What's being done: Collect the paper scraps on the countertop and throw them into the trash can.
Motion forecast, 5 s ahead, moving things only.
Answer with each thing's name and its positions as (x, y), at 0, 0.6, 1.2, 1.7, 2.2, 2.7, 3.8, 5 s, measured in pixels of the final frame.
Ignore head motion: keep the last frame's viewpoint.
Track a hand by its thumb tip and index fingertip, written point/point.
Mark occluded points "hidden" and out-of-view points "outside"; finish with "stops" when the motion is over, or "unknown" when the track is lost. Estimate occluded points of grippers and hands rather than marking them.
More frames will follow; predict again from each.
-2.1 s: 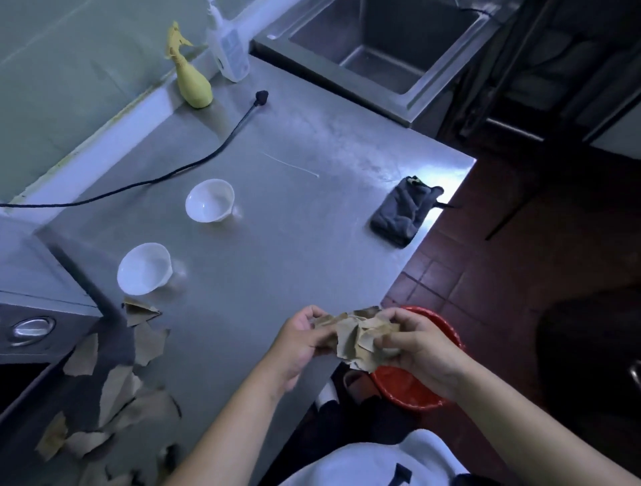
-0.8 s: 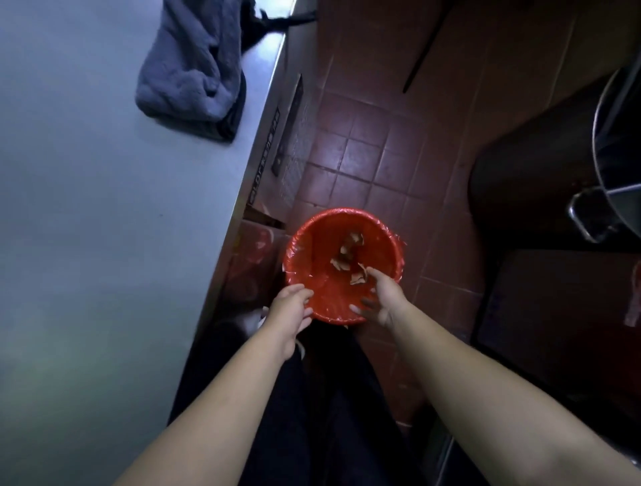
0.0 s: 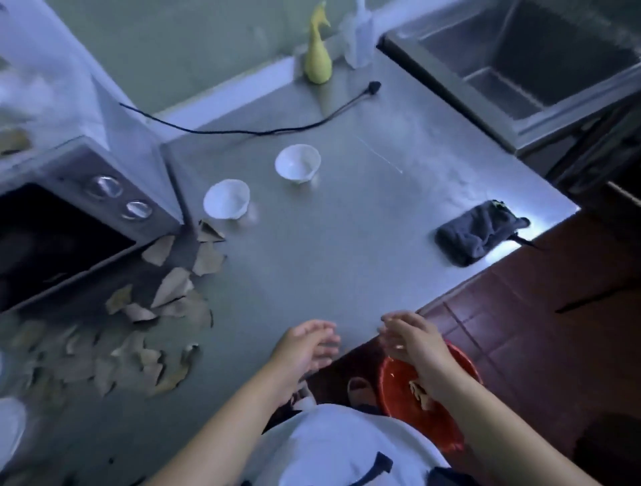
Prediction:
large bunch of brown paper scraps: hidden hidden hidden hidden (192, 341) (204, 341) (156, 338) (195, 367)
curved brown paper strip: (175, 373) (175, 373) (171, 392) (194, 357) hidden hidden hidden hidden
left hand: (328, 334)/(336, 331) (115, 413)/(118, 403) (85, 390)/(84, 382) (148, 310)/(161, 305) (183, 335)/(186, 324) (149, 292)/(145, 286) (147, 342)/(140, 338) (99, 325)/(109, 325)
right hand: (386, 324)/(381, 322) (186, 378)/(175, 358) (171, 390)/(177, 395) (194, 367)/(180, 374) (197, 345)/(201, 346) (209, 340)/(201, 339) (163, 335)/(171, 336) (192, 374)/(196, 362)

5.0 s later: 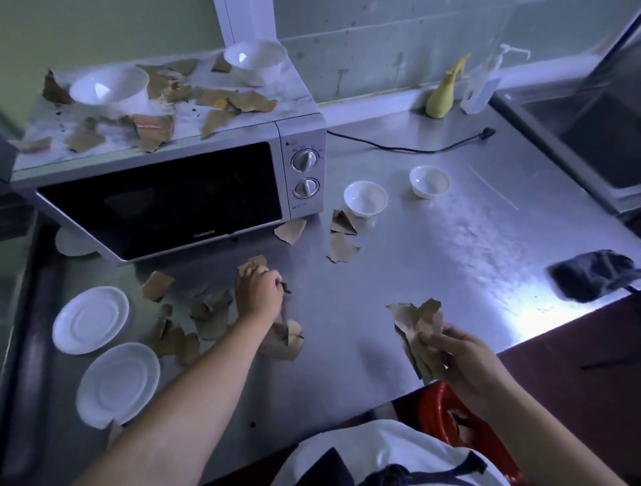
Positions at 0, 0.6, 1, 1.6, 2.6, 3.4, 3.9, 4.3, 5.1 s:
large bunch of brown paper scraps: (419, 337) (335, 343) (323, 351) (368, 356) (369, 345) (349, 344) (381, 327) (413, 336) (375, 315)
curled brown paper scrap: (280, 287) (316, 341) hidden hidden hidden hidden hidden hidden hidden
torn brown paper scrap: (284, 340) hidden hidden (288, 336) (332, 325) hidden hidden hidden hidden
left hand: (273, 279)/(278, 282) (303, 329)/(305, 323) (304, 359)/(303, 350) (282, 340)/(280, 332) (342, 347)/(347, 344) (360, 373)/(364, 364) (276, 335)/(266, 330) (285, 321)/(262, 310) (357, 314)/(361, 297)
right hand: (421, 342)/(413, 333) (343, 342)/(342, 345) (328, 351)/(330, 354) (369, 356)/(368, 346) (374, 342)/(372, 338) (357, 345)/(342, 347) (389, 330)/(381, 327) (421, 342)/(413, 336) (382, 316)/(372, 317)

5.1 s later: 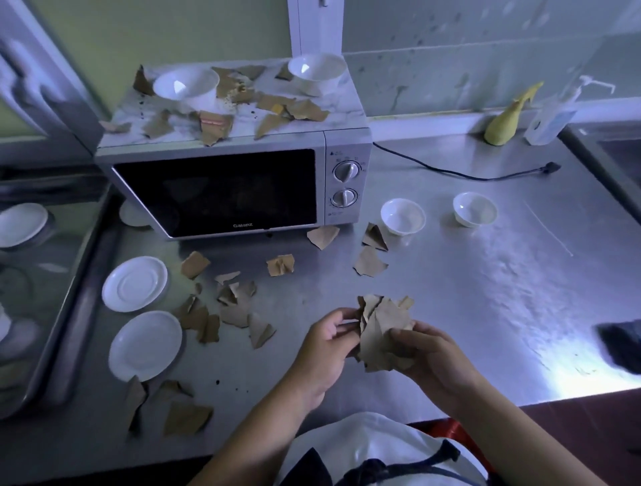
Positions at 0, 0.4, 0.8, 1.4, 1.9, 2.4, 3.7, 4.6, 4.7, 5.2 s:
large bunch of brown paper scraps: (384, 333) (362, 338) (374, 337) (406, 334) (394, 340) (414, 364) (263, 396) (187, 445) (187, 447) (223, 422)
squarish brown paper scrap: (187, 418) (187, 418) (187, 418) (187, 418) (187, 418) (187, 418) (187, 417) (205, 429) hidden hidden
left hand: (366, 328)/(373, 313) (340, 348)/(351, 335) (260, 339)/(252, 340) (261, 324)/(261, 341) (389, 347)/(387, 341) (405, 363)/(404, 362) (169, 422)/(168, 414) (179, 442)/(179, 430) (182, 442)/(181, 433) (130, 424)/(109, 418)
right hand: (391, 336)/(381, 334) (371, 339)/(362, 330) (380, 336)/(377, 331) (416, 338)/(408, 331) (401, 339)/(397, 336) (425, 358)/(403, 354) (267, 396)/(264, 387) (189, 433)/(192, 429) (185, 443)/(189, 432) (227, 423)/(228, 410)

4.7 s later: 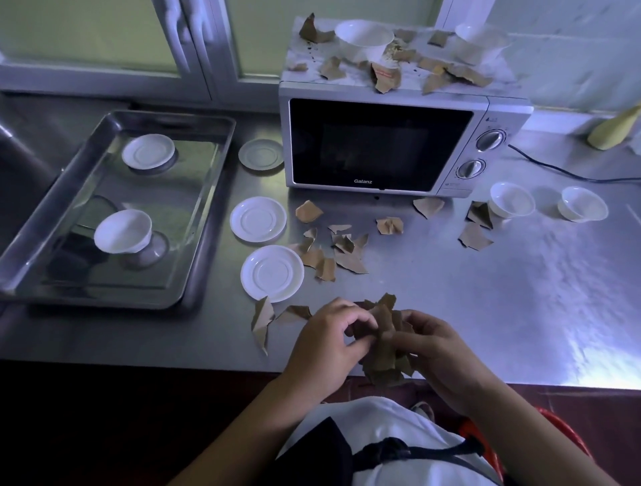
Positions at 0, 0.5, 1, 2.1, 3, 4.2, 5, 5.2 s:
large bunch of brown paper scraps: (382, 340) (389, 334) (400, 333) (407, 335) (430, 353) (464, 306) (486, 275) (488, 276)
long folded paper scrap: (262, 322) (264, 312) (260, 326) (406, 339) hidden hidden hidden hidden
small bent paper scrap: (294, 314) (294, 314) (294, 314) (294, 314) (301, 312) (450, 309) hidden hidden
left hand: (373, 336)/(376, 328) (281, 328)/(261, 319) (245, 331)/(248, 331) (381, 345)/(381, 340) (293, 309)/(297, 310) (455, 316)/(466, 299) (482, 272)/(470, 255) (488, 276)/(472, 255)
right hand: (387, 334)/(378, 330) (396, 335)/(391, 326) (406, 333)/(401, 324) (410, 339)/(387, 323) (434, 358)/(418, 344) (470, 311)/(456, 303) (492, 247)/(489, 248) (478, 245)/(492, 241)

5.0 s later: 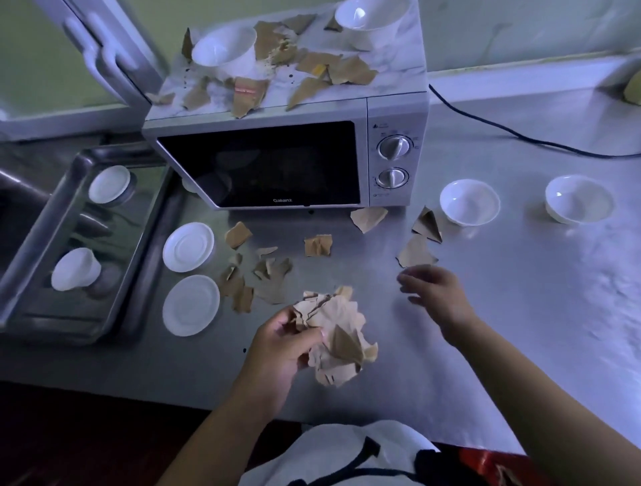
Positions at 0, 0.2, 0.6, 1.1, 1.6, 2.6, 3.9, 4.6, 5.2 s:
large bunch of brown paper scraps: (335, 336) (337, 337) (337, 341) (332, 344) (324, 337) (306, 327) (302, 336) (312, 341) (300, 331)
flat jagged paper scrap: (416, 253) (415, 253) (412, 261) (425, 295) (351, 317) (309, 321) hidden hidden hidden
dark folded triangular paper scrap: (427, 225) (427, 225) (427, 225) (427, 225) (427, 225) (427, 225) (427, 245) (362, 285) (302, 320)
left hand: (324, 334)/(325, 308) (329, 339)/(329, 308) (327, 342)/(330, 313) (323, 342)/(327, 323) (319, 329)/(322, 314) (307, 316)/(310, 300) (291, 338)/(291, 312) (301, 345)/(301, 322) (294, 324)/(300, 306)
right hand: (399, 279)/(400, 279) (415, 264)/(440, 255) (425, 276)/(434, 265) (444, 319)/(435, 312) (373, 317)/(380, 319) (318, 335)/(324, 354) (438, 252)/(450, 242) (374, 292)/(373, 282) (331, 337)/(324, 330)

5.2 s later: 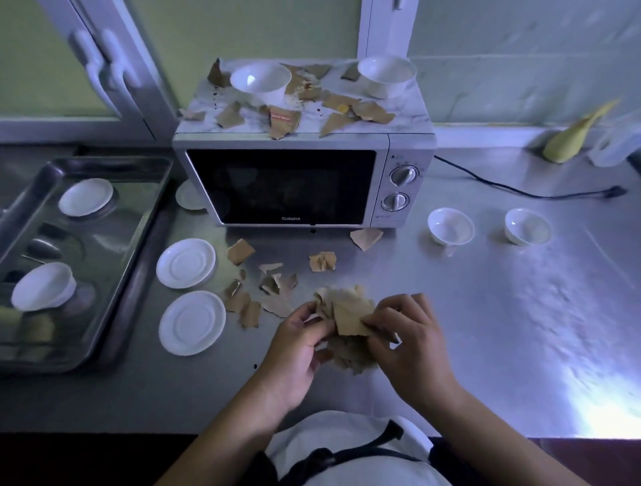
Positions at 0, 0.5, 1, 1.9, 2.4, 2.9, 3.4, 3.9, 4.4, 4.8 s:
large bunch of brown paper scraps: (346, 328) (321, 334) (289, 349) (286, 329) (313, 323) (350, 335) (358, 336) (340, 363) (329, 385) (349, 396)
pale triangular paper scrap: (366, 238) (366, 238) (366, 238) (364, 237) (357, 266) (360, 333) hidden hidden hidden hidden
left hand: (340, 321)/(345, 305) (318, 324)/(328, 317) (281, 348)/(289, 333) (282, 332)/(278, 315) (305, 328)/(303, 312) (346, 333)/(345, 318) (267, 295)/(266, 296) (270, 288)/(260, 277) (268, 299)/(267, 292) (272, 298)/(284, 280)
right hand: (372, 333)/(370, 325) (334, 361)/(327, 348) (359, 326)/(346, 323) (363, 237)/(377, 238) (359, 271)/(365, 269) (361, 338)/(360, 318) (363, 345)/(351, 331) (336, 375)/(338, 358) (324, 400)/(329, 380) (343, 412)/(348, 387)

